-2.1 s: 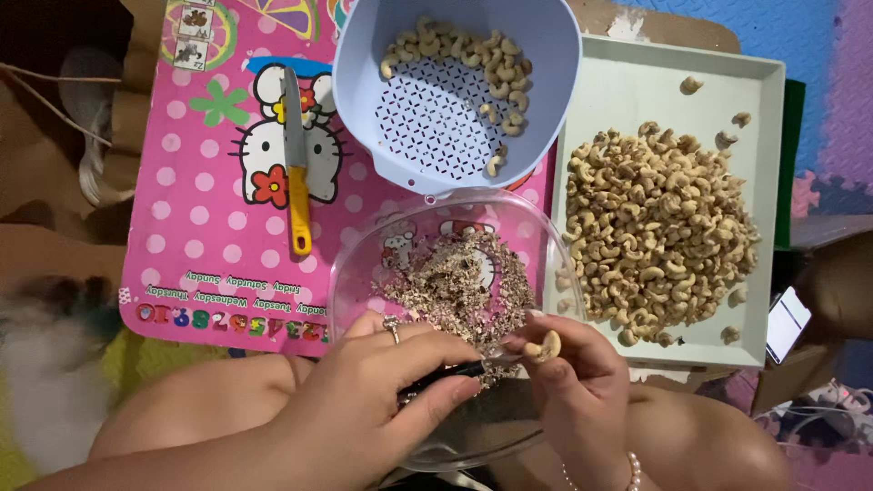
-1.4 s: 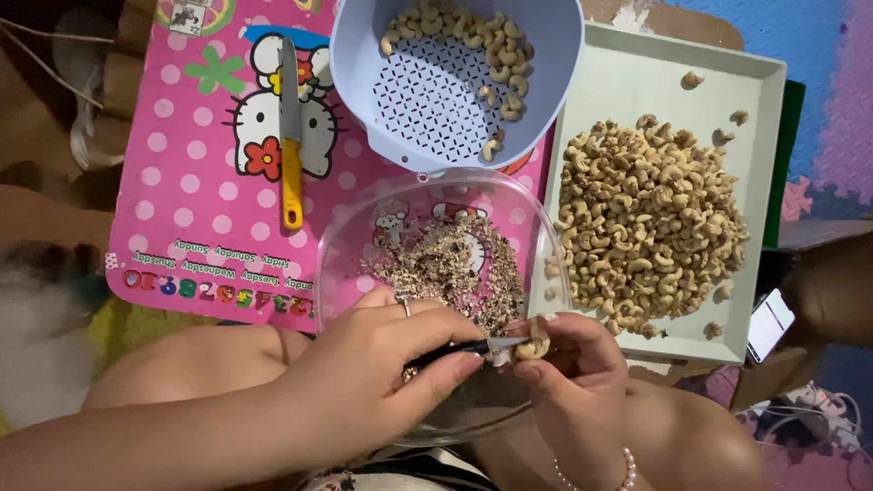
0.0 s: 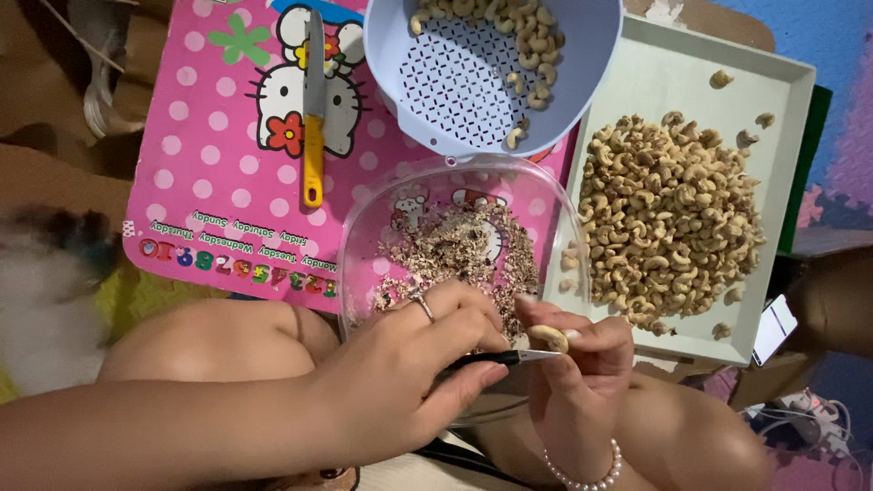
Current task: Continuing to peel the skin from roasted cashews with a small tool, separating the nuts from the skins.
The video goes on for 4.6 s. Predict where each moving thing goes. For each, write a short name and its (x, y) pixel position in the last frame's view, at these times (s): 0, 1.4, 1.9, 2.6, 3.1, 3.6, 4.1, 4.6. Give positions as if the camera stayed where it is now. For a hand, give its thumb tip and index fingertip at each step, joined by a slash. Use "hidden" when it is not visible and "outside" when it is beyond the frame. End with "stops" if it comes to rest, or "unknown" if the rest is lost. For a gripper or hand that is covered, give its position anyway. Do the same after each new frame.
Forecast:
small black-handled knife: (496, 357) (509, 348) (497, 321) (473, 329) (486, 334) (495, 337) (487, 342) (489, 342)
pale cashew nut: (548, 336) (538, 339) (531, 329) (507, 334) (514, 332) (529, 330) (522, 342) (520, 347)
left hand: (496, 372)/(502, 351) (492, 354)/(493, 347) (485, 331)/(488, 317) (495, 338)/(472, 335) (482, 345)/(470, 338) (490, 345)/(478, 331) (486, 347)/(477, 328) (485, 339)/(474, 329)
right hand: (558, 362)/(574, 348) (546, 364)/(571, 359) (536, 350)/(560, 353) (500, 356)/(507, 347) (514, 347)/(507, 325) (522, 352)/(519, 324) (517, 362)/(516, 335) (517, 369)/(513, 340)

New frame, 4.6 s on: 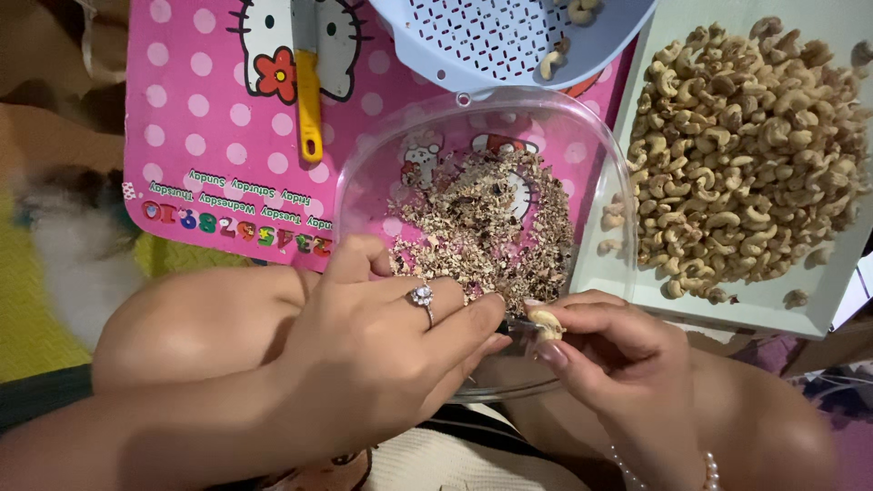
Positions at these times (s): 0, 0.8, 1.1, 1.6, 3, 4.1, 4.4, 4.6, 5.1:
small black-handled knife: (503, 327) (505, 336) (510, 338) (493, 314) (482, 327) (463, 300) (384, 249) (396, 242) (396, 266)
pale cashew nut: (546, 323) (543, 337) (545, 338) (543, 310) (502, 328) (505, 306) (470, 250) (466, 253) hidden
left hand: (499, 324)/(486, 311) (504, 336)/(495, 313) (505, 332)/(504, 305) (485, 319)/(483, 295) (519, 351)/(539, 302) (512, 324)/(511, 277) (471, 276)/(476, 223) (463, 274)/(464, 244) (439, 127)/(469, 143)
right hand: (540, 349)/(537, 315) (544, 359)/(531, 329) (547, 359)/(533, 327) (544, 338)/(530, 306) (520, 320)/(520, 322) (519, 319)/(512, 307) (513, 343)/(482, 314) (495, 335)/(508, 311) (795, 220)/(813, 213)

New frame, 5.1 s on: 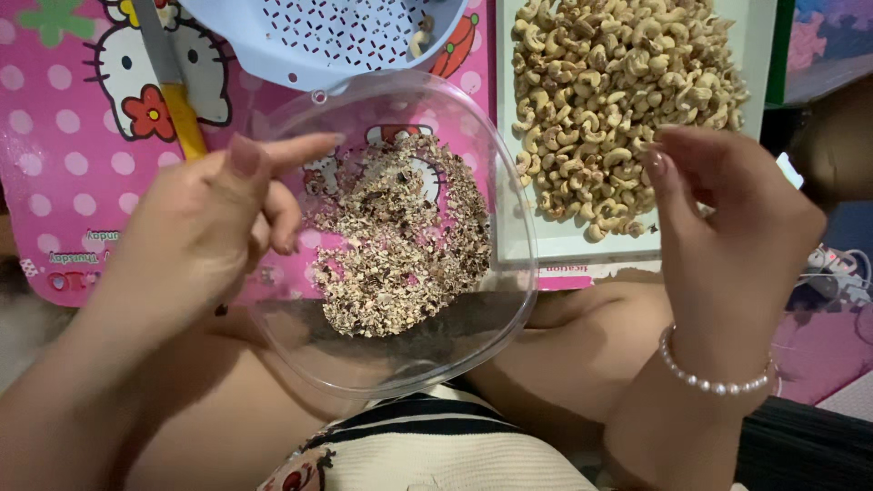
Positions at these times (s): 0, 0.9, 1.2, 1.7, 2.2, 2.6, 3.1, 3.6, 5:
small black-handled knife: (276, 285) (289, 327) (329, 327) (355, 332) (387, 359) (384, 357) (385, 351) (386, 340) (385, 343)
cashew nut with brown skin patches: hidden (450, 251) (403, 299) (436, 305) (432, 340) (424, 339) (430, 339) (432, 339) (431, 322)
left hand: (247, 143)/(335, 146) (285, 342)/(308, 303) (339, 344)/(337, 312) (352, 344)/(363, 313) (387, 364)/(379, 332) (391, 359)/(371, 331) (394, 361)/(376, 324) (386, 348)/(375, 325) (383, 347)/(375, 324)
right hand: (652, 148)/(664, 138) (449, 263)/(452, 251) (402, 312)/(398, 295) (436, 319)/(434, 301) (436, 358)/(444, 343) (423, 355)/(432, 345) (428, 352)/(433, 350) (429, 349)/(440, 349) (431, 334)/(438, 309)

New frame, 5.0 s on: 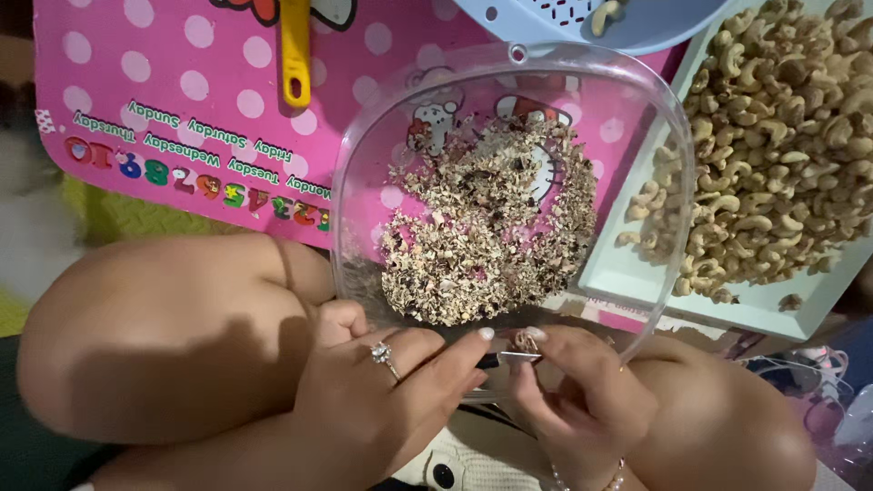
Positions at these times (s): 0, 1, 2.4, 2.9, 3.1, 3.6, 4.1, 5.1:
small black-handled knife: (488, 360) (466, 320) (481, 341) (478, 347) (476, 345) (478, 351) (484, 361) (478, 352)
cashew nut with brown skin patches: (525, 342) (506, 345) (514, 335) (512, 337) (514, 338) (515, 343) (527, 346) (518, 340)
left hand: (481, 361)/(484, 336) (461, 327)/(458, 308) (488, 352)/(476, 324) (477, 357)/(472, 326) (474, 349)/(471, 326) (476, 360)/(473, 329) (480, 371)/(478, 336) (482, 368)/(471, 334)
right hand: (517, 352)/(542, 333) (489, 335)/(527, 366) (510, 337)/(532, 354) (511, 338)/(530, 352) (509, 337)/(531, 351) (506, 343)/(528, 343) (509, 357)/(538, 346) (517, 345)/(536, 349)

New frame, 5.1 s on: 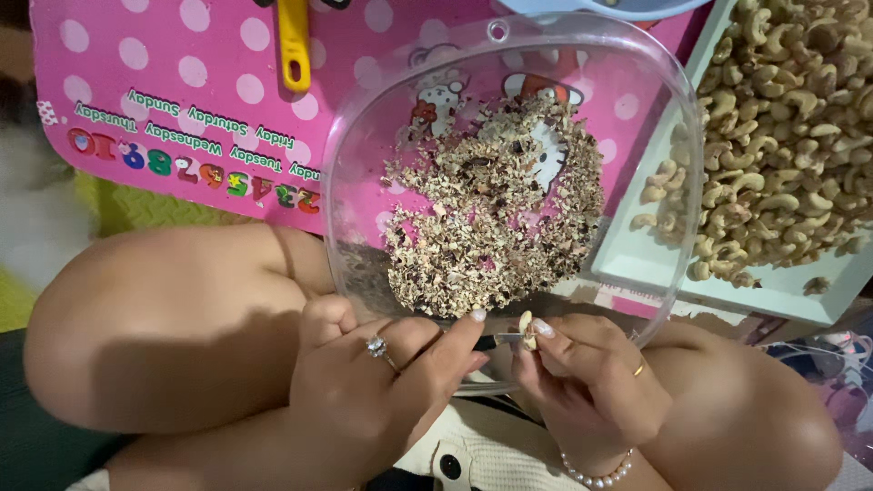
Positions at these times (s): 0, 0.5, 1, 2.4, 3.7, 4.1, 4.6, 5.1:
small black-handled knife: (484, 342) (473, 325) (474, 331) (475, 341) (442, 364) (441, 372) (501, 390) (509, 414)
cashew nut with brown skin patches: (527, 329) (514, 337) (519, 337) (518, 329) (518, 377) (513, 393) (554, 396) (555, 402)
left hand: (489, 358)/(476, 324) (479, 337)/(466, 308) (475, 349)/(470, 311) (476, 351)/(468, 317) (503, 362)/(480, 403) (499, 383)/(502, 360) (497, 407)/(503, 380) (503, 419)/(512, 380)
right hand: (525, 335)/(545, 338) (502, 337)/(534, 349) (508, 336)/(532, 345) (530, 333)/(530, 341) (497, 399)/(521, 350) (504, 408)/(503, 358) (542, 422)/(556, 367) (542, 443)/(549, 371)

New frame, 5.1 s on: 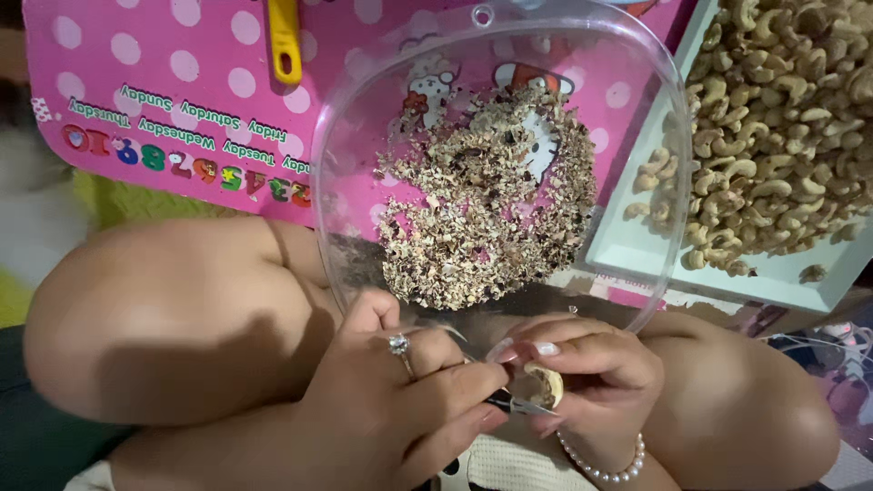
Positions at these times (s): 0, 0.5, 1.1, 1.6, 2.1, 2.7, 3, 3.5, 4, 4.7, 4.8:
small black-handled knife: (499, 398) (496, 395) (494, 401) (493, 391) (492, 393) (492, 380) (497, 377) (497, 374) (490, 377) (495, 383) (495, 384)
cashew nut with brown skin patches: (546, 386) (545, 383) (542, 387) (545, 382) (546, 384) (549, 371) stops
left hand: (494, 404)/(502, 365) (488, 400)/(499, 369) (484, 406)/(503, 369) (489, 396)/(500, 358) (488, 401)/(505, 362) (491, 392)/(500, 351) (487, 384)/(507, 344) (493, 384)/(509, 348) (495, 386)/(493, 344) (486, 390)/(503, 349) (485, 391)/(501, 351)
right hand: (533, 427)/(539, 356) (529, 418)/(537, 352) (526, 424)/(535, 361) (525, 403)/(541, 353) (527, 415)/(540, 350) (520, 393)/(546, 342) (525, 385)/(552, 340) (523, 386)/(556, 342) (516, 385)/(548, 337) (524, 393)/(552, 341) (522, 395)/(549, 340)

